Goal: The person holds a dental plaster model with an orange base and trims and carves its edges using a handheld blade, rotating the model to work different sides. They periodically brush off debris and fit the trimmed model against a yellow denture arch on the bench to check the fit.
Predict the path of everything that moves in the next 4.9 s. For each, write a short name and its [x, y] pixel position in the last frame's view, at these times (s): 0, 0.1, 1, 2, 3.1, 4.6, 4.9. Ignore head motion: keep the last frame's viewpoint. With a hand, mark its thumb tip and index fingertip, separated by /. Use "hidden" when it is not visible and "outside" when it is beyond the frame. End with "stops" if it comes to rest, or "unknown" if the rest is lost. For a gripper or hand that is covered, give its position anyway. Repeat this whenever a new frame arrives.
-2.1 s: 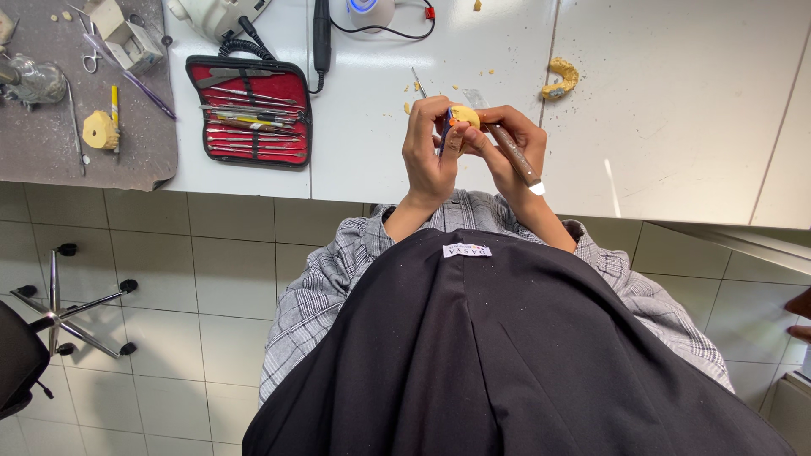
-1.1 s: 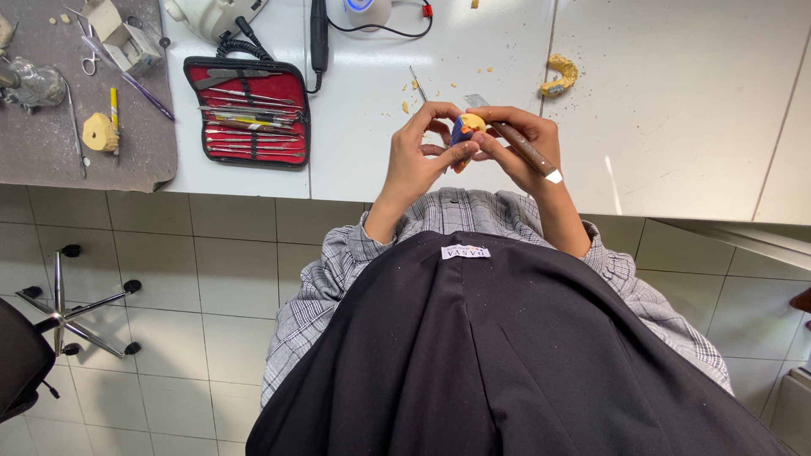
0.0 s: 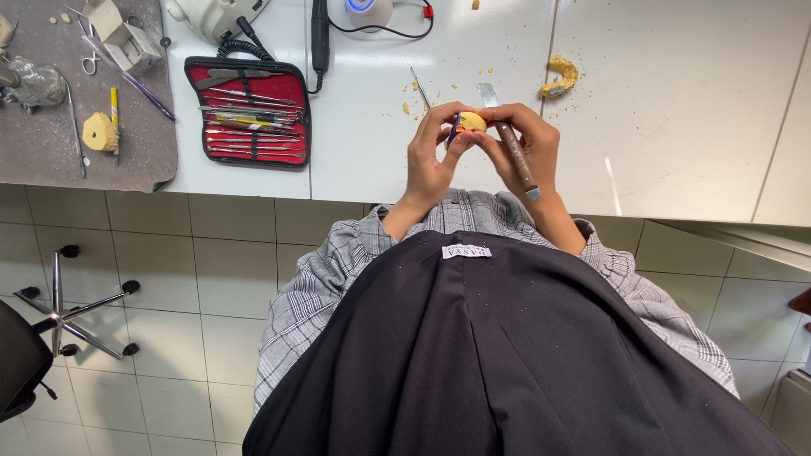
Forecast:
yellow plaster model in blue and orange impression tray: [466, 125] [463, 128] [461, 127] [460, 128] [457, 115] [440, 130] [443, 130]
plaster knife with wooden handle: [509, 143] [504, 149] [502, 146] [501, 147] [507, 141] [491, 156] [490, 151]
left hand: [469, 132]/[465, 109] [465, 133]/[460, 109] [465, 137]/[454, 111] [464, 140]/[457, 111] [458, 114]/[452, 99] [428, 128]/[454, 95] [443, 137]/[456, 96]
right hand: [470, 134]/[483, 114] [470, 133]/[482, 114] [468, 131]/[476, 114] [467, 131]/[477, 118] [462, 143]/[468, 108] [449, 151]/[459, 132] [448, 149]/[452, 127]

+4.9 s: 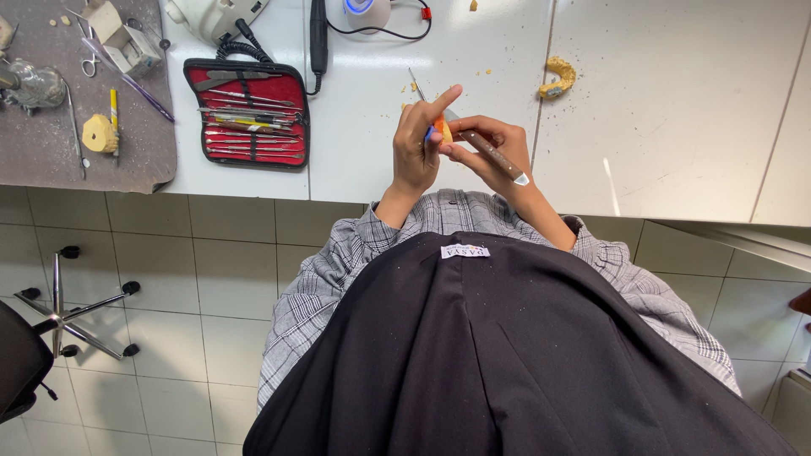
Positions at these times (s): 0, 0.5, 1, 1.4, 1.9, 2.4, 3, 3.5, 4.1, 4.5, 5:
yellow plaster model in blue and orange impression tray: [438, 129] [442, 132] [446, 125] [447, 132] [441, 131] [435, 125] [443, 124] [439, 127] [434, 124] [438, 121] [425, 120]
plaster knife with wooden handle: [487, 148] [476, 146] [479, 141] [481, 143] [473, 145] [482, 149] [481, 152] [483, 156] [480, 146] [483, 136] [500, 133]
left hand: [439, 136]/[451, 94] [438, 122]/[437, 118] [440, 115]/[440, 113] [447, 116]/[444, 120] [431, 117]/[439, 123] [418, 111]/[430, 111] [435, 112]/[437, 114] [425, 116]/[440, 117] [448, 112]/[429, 119] [432, 104]/[431, 114] [407, 104]/[422, 105]
right hand: [444, 147]/[448, 126] [438, 144]/[454, 117] [443, 140]/[458, 117] [447, 142]/[460, 121] [444, 141]/[454, 121] [443, 147]/[452, 125] [445, 147]/[455, 128] [442, 150]/[455, 138] [441, 145]/[444, 118] [453, 131]/[453, 110] [466, 137]/[476, 115]

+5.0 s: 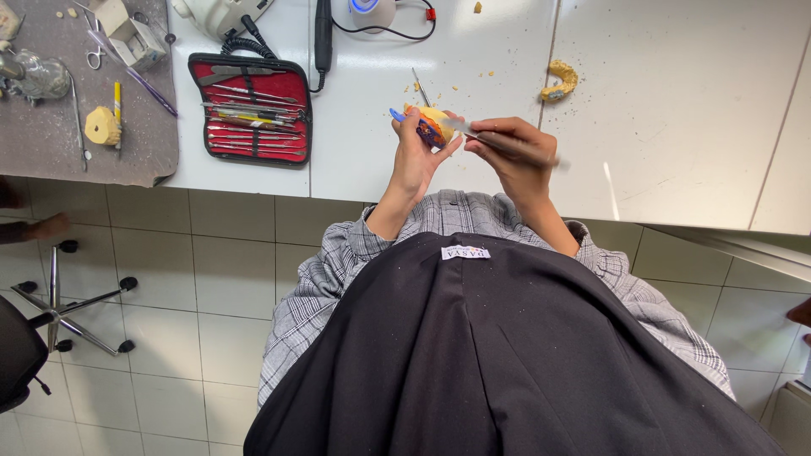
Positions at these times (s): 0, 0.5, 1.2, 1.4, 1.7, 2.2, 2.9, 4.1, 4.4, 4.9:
yellow plaster model in blue and orange impression tray: [430, 127] [436, 126] [436, 131] [437, 130] [439, 130] [441, 128] [443, 117] [436, 125] [453, 130] [452, 123]
plaster knife with wooden handle: [503, 142] [509, 145] [500, 159] [501, 161] [502, 164] [509, 150] [528, 154] [541, 115] [496, 109] [473, 106]
left hand: [412, 111]/[426, 112] [421, 114]/[454, 112] [432, 123]/[460, 116] [433, 124]/[452, 115] [435, 124]/[448, 117] [434, 121]/[460, 115] [431, 112]/[445, 99] [400, 109]/[426, 81] [422, 110]/[446, 86] [439, 99]/[453, 107]
right hand: [470, 145]/[480, 124] [468, 141]/[480, 129] [463, 142]/[472, 134] [466, 143]/[474, 136] [468, 143]/[477, 139] [470, 141]/[482, 131] [483, 140]/[496, 132] [503, 120]/[503, 115] [472, 123]/[470, 118] [457, 114]/[464, 120]

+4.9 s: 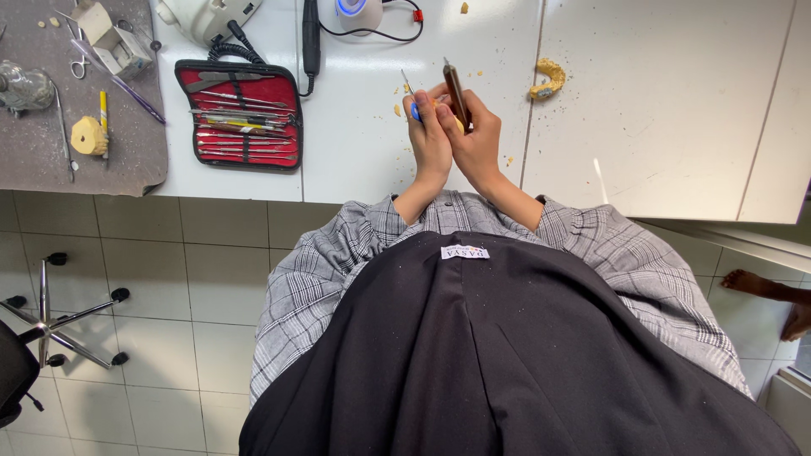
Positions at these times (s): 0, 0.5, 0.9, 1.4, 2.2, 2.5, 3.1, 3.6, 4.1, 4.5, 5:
yellow plaster model in blue and orange impression tray: [436, 117] [440, 104] [444, 112] [430, 115] [426, 103] [453, 109] [447, 107] [449, 111] [449, 111] [438, 111] [434, 105]
plaster knife with wooden handle: [456, 99] [461, 91] [464, 91] [473, 94] hidden hidden hidden hidden [477, 115] stops
left hand: [421, 93]/[437, 101] [430, 79]/[438, 104] [430, 79]/[442, 101] [390, 85]/[421, 93] [388, 83]/[407, 64] [421, 88]/[419, 88] [445, 103]/[444, 96] [450, 106]/[448, 91] [447, 105]/[447, 94] [433, 103]/[434, 94] [426, 100]/[427, 91]
right hand: [440, 108]/[448, 114] [452, 92]/[444, 102] [455, 92]/[443, 96] [469, 94]/[476, 98] [453, 102]/[442, 96] [455, 96]/[457, 92] [452, 91]/[452, 95] [459, 91]/[457, 101] [463, 88]/[457, 103] [447, 100]/[445, 99] [437, 101]/[443, 98]

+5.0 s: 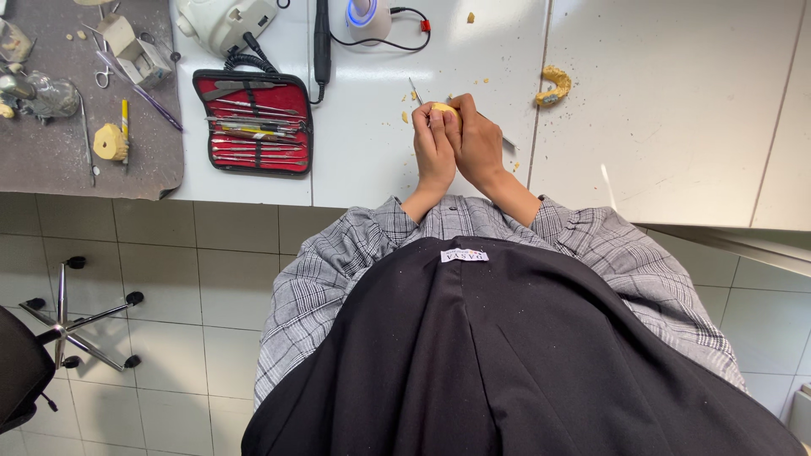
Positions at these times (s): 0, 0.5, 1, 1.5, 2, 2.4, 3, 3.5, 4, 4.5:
left hand: [436, 111]/[437, 102] [429, 101]/[434, 95] [424, 102]/[435, 103] [460, 100]/[456, 89] [458, 95]/[442, 92] [457, 95]/[443, 96] [455, 89]/[446, 85] [452, 101]/[447, 94] [432, 99]/[435, 99] [441, 92]/[436, 93]
right hand: [446, 111]/[453, 108] [445, 106]/[452, 105] [443, 107]/[453, 111] [466, 99]/[469, 99] [460, 100]/[461, 107] [460, 100]/[461, 106] [467, 93]/[462, 99] [466, 99]/[460, 105] [447, 133]/[445, 103] [449, 109]/[447, 103]

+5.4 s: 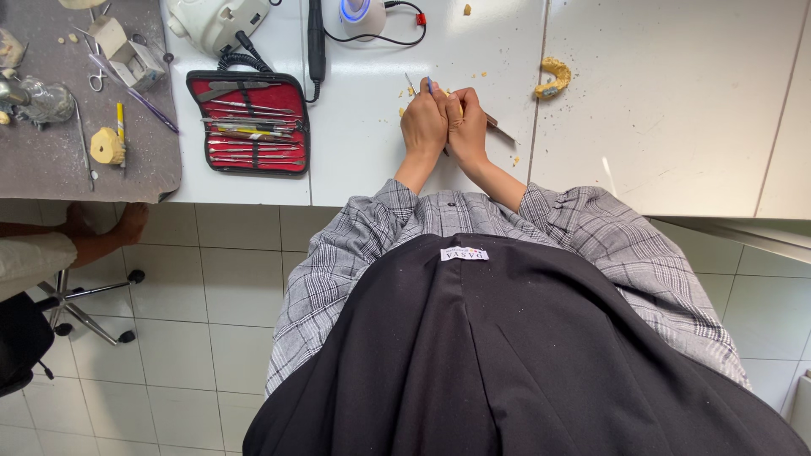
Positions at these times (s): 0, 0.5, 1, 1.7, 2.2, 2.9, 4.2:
yellow plaster model in blue and orange impression tray: [440, 98] [437, 94] [449, 118] [441, 118] [442, 120] [440, 118] [443, 126]
left hand: [441, 75]/[427, 69] [433, 81]/[434, 88] [449, 110]/[447, 117] [437, 104]/[436, 113] [436, 106]/[438, 114] [433, 102]/[436, 114] [438, 103]/[443, 118]
right hand: [451, 89]/[449, 100] [444, 92]/[448, 95] [456, 119]/[457, 123] [442, 126]/[447, 120] [439, 127]/[446, 124] [439, 123]/[442, 122] [440, 139]/[447, 130]

